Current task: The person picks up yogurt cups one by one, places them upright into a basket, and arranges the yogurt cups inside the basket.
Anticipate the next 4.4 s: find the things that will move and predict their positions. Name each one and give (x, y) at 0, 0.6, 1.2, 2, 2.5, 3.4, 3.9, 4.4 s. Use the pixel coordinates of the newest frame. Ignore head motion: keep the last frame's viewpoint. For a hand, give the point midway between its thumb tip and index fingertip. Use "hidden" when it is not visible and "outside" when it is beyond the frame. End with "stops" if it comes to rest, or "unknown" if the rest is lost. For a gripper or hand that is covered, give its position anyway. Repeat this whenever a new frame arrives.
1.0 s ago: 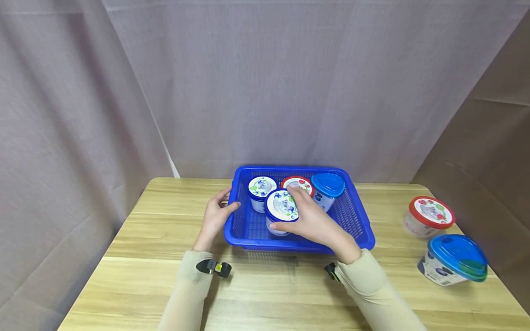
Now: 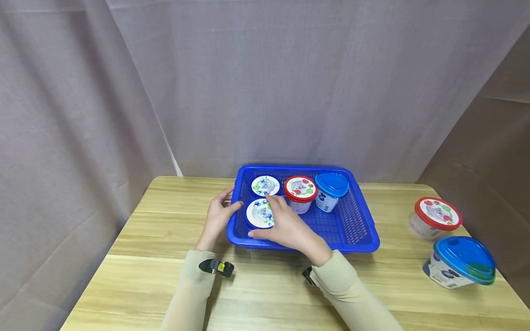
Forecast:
right hand: (267, 213) (263, 215) (262, 215) (262, 216) (264, 214) (309, 188) (348, 173) (392, 164)

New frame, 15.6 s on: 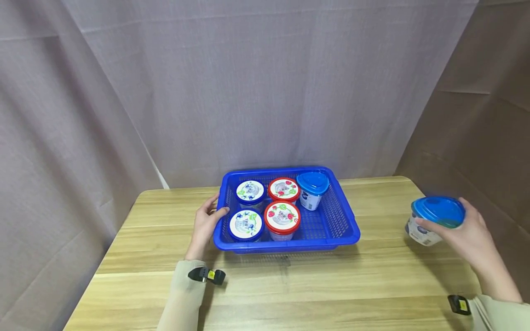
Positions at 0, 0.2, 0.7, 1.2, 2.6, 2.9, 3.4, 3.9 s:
yogurt cup with triangular blue lid: (434, 221) (428, 210) (397, 182) (363, 172) (319, 210) (317, 214) stops
right hand: (451, 207) (445, 197) (412, 170) (376, 162) (327, 202) stops

